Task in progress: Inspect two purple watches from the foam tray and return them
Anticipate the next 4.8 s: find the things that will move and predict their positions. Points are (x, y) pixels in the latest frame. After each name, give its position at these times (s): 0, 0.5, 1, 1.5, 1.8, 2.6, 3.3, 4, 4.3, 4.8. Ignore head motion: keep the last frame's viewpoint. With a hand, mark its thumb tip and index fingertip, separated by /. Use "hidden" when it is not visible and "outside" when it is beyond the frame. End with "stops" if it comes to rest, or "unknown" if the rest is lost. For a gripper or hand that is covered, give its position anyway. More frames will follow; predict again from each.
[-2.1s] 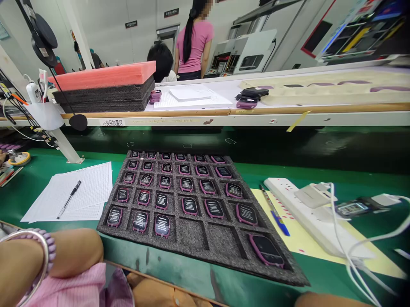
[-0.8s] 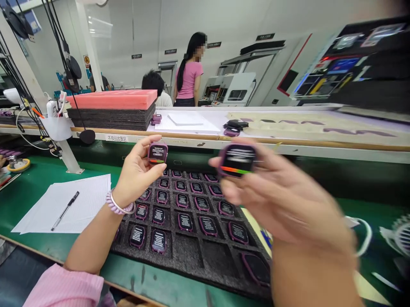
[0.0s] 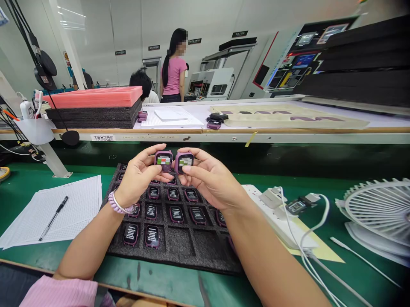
purple smartwatch: (164, 160) (165, 163) (164, 133) (163, 98) (162, 98) (148, 140) (122, 140) (130, 134) (150, 111) (164, 96)
purple smartwatch: (184, 163) (184, 163) (186, 134) (191, 96) (191, 96) (189, 129) (168, 125) (165, 126) (183, 108) (207, 92)
left hand: (166, 166)/(165, 145) (164, 169)/(166, 147) (167, 148)/(167, 121) (173, 115)/(165, 77) (172, 117)/(165, 77) (155, 152)/(150, 124) (128, 151)/(123, 128) (139, 145)/(131, 122) (158, 127)/(153, 91) (180, 117)/(170, 68)
right hand: (180, 168)/(178, 153) (181, 169)/(179, 153) (192, 120)/(180, 124) (189, 113)/(186, 81) (191, 117)/(185, 80) (190, 141)/(184, 117) (166, 127)/(166, 117) (164, 140)/(161, 116) (182, 123)/(178, 92) (208, 119)/(200, 72)

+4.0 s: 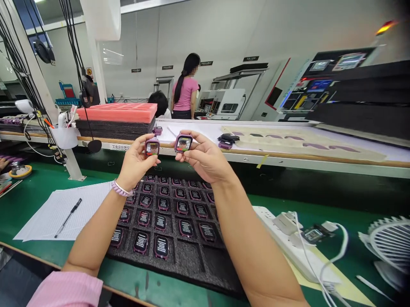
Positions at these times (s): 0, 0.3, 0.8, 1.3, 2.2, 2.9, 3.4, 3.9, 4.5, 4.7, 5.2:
purple smartwatch: (152, 148) (174, 131) (191, 124) (189, 132) (156, 134) (169, 162) (175, 174) (179, 172) (184, 176) (184, 176) (183, 179)
purple smartwatch: (184, 143) (204, 132) (227, 125) (225, 135) (293, 149) (229, 169) (207, 176) (200, 176) (203, 178) (203, 178) (203, 181)
left hand: (161, 158)/(154, 137) (181, 146)/(178, 116) (204, 141)/(197, 103) (207, 142)/(194, 116) (174, 147)/(169, 117) unknown
right hand: (183, 155)/(180, 134) (204, 145)/(200, 118) (228, 146)/(221, 107) (227, 147)/(218, 118) (300, 147)/(264, 129) unknown

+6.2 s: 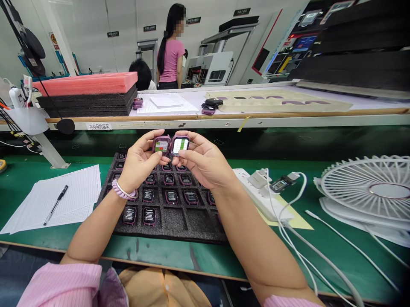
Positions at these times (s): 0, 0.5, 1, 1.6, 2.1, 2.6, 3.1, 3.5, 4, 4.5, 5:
left hand: (167, 153)/(163, 131) (162, 149)/(161, 133) (165, 148)/(162, 137) (167, 153)/(160, 133) (166, 144)/(158, 138) (167, 151)/(156, 132) (165, 146)/(159, 137) (163, 151)/(157, 132) (164, 151)/(160, 134) (163, 150)/(160, 132) (165, 155)/(161, 130)
right hand: (176, 153)/(176, 135) (178, 151)/(176, 136) (178, 150)/(176, 137) (175, 155)/(177, 135) (182, 142)/(177, 137) (176, 156)/(177, 134) (180, 145)/(179, 140) (175, 155)/(180, 137) (177, 151)/(182, 136) (176, 154)/(184, 136) (178, 156)/(184, 134)

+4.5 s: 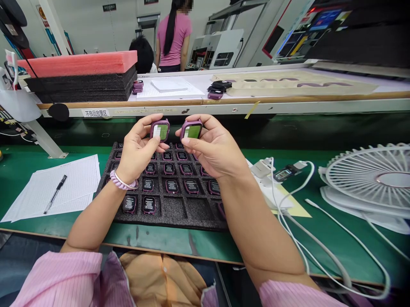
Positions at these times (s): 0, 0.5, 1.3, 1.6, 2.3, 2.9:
purple smartwatch: (160, 131) (161, 129) (161, 137) (162, 135) (160, 135) (176, 205)
purple smartwatch: (192, 131) (191, 130) (195, 134) (192, 133) (188, 130) (203, 208)
left hand: (164, 137)/(161, 117) (167, 143)/(162, 114) (160, 122)/(162, 127) (159, 132)/(163, 123) (170, 149)/(160, 123) (178, 217)/(176, 198)
right hand: (179, 141)/(188, 121) (181, 143)/(188, 118) (202, 112)/(190, 123) (192, 122)/(188, 122) (187, 142)/(186, 118) (202, 213)/(193, 198)

